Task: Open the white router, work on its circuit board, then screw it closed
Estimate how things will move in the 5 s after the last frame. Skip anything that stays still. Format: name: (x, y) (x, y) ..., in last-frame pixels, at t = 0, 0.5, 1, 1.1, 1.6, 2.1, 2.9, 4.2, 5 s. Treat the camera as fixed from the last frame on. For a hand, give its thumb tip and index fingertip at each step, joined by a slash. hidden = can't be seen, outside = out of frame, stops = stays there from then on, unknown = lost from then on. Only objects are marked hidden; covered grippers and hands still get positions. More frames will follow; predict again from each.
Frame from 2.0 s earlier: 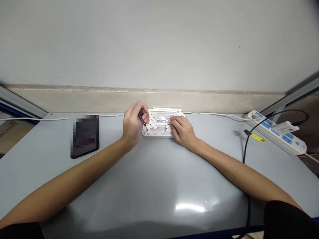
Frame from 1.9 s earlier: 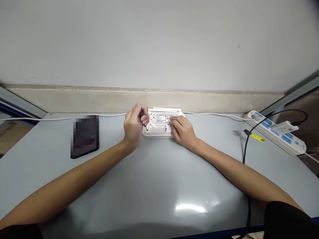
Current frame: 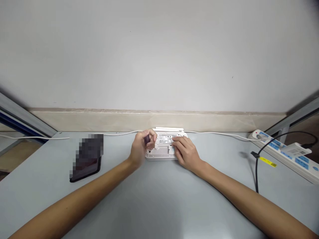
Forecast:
left hand: (150, 131)/(154, 142) (148, 130)/(147, 143) (151, 133)/(150, 148) (150, 133)/(150, 147) (145, 128)/(149, 141) (148, 129)/(146, 143) (148, 127)/(144, 146) (149, 132)/(147, 146) (146, 130)/(148, 144)

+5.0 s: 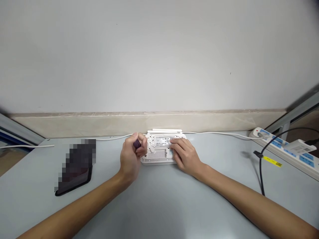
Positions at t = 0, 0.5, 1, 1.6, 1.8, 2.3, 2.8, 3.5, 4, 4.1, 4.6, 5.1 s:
purple-handled screwdriver: (138, 145) (139, 146) (139, 144) (138, 144) (139, 142) (140, 145) (136, 142) (141, 145) (141, 121) (140, 123) (144, 128) (145, 130)
left hand: (140, 133)/(143, 149) (139, 134)/(146, 145) (144, 134)/(141, 148) (140, 133)/(143, 148) (143, 134)/(142, 150) (138, 133)/(147, 146) (142, 132)/(137, 150) (142, 133)/(144, 152) (141, 106)/(142, 126) (142, 108)/(143, 126) (142, 116)/(147, 131) (142, 118)/(145, 124)

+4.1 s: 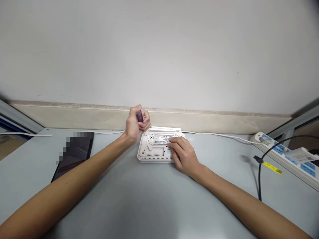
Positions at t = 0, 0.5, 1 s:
purple-handled screwdriver: (141, 118) (144, 124) (145, 126)
left hand: (143, 103)/(143, 122) (143, 111)/(147, 127) (143, 113)/(145, 120)

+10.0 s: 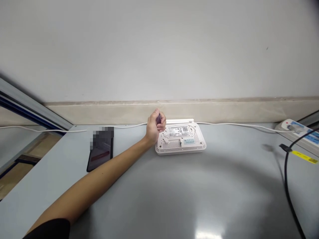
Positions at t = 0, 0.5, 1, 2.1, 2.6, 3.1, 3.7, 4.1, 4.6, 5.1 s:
purple-handled screwdriver: (159, 120) (159, 118) (156, 117) (156, 115) (155, 116) (155, 115) (156, 117) (155, 115) (153, 113) (157, 114)
left hand: (158, 106)/(160, 122) (158, 105)/(161, 122) (154, 104)/(160, 120) (158, 104)/(161, 115) (160, 106)/(157, 118) (158, 103)/(158, 116) (158, 101)/(159, 111) (157, 105)/(159, 114) (157, 107)/(156, 114) (161, 110)/(159, 112)

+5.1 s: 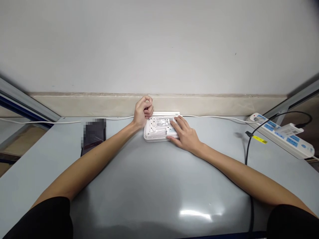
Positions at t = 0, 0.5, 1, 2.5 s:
left hand: (152, 104)/(149, 106) (149, 105)/(149, 103) (147, 99)/(146, 104) (140, 93)/(148, 103)

